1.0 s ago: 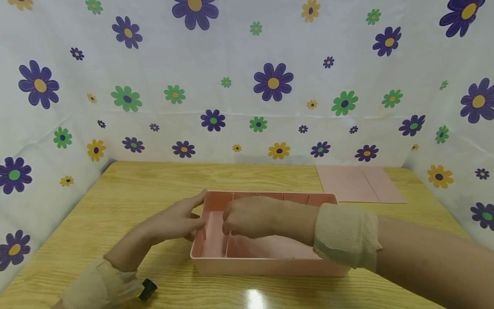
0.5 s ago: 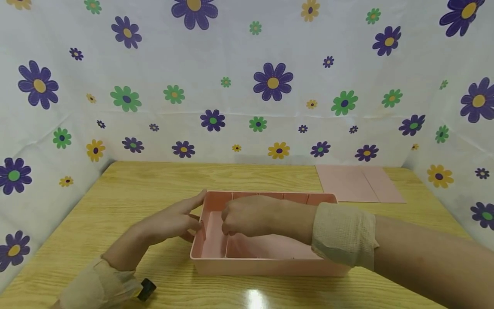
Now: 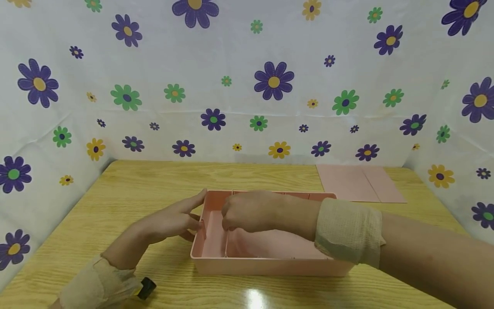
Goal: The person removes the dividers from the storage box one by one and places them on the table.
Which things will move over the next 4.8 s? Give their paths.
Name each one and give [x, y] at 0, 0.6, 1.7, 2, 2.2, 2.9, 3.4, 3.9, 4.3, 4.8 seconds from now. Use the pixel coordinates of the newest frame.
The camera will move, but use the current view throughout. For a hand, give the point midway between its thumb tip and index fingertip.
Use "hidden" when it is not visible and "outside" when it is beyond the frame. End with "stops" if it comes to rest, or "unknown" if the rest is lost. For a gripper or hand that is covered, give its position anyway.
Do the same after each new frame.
flat pink divider: [228, 230] [228, 223] [286, 154] [322, 144] [347, 144] [411, 177] [412, 179] [410, 182] stops
right hand: [226, 224] [224, 214] [278, 147] [308, 136] [329, 134] [401, 168] [403, 166] [397, 171] [384, 182] [384, 178]

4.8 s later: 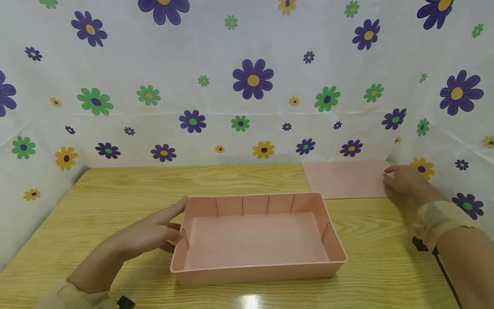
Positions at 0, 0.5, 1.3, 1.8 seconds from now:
pink plastic storage box: [257, 239] [258, 239] [259, 239] [251, 218]
right hand: [368, 173] [329, 167] [310, 210] [301, 195]

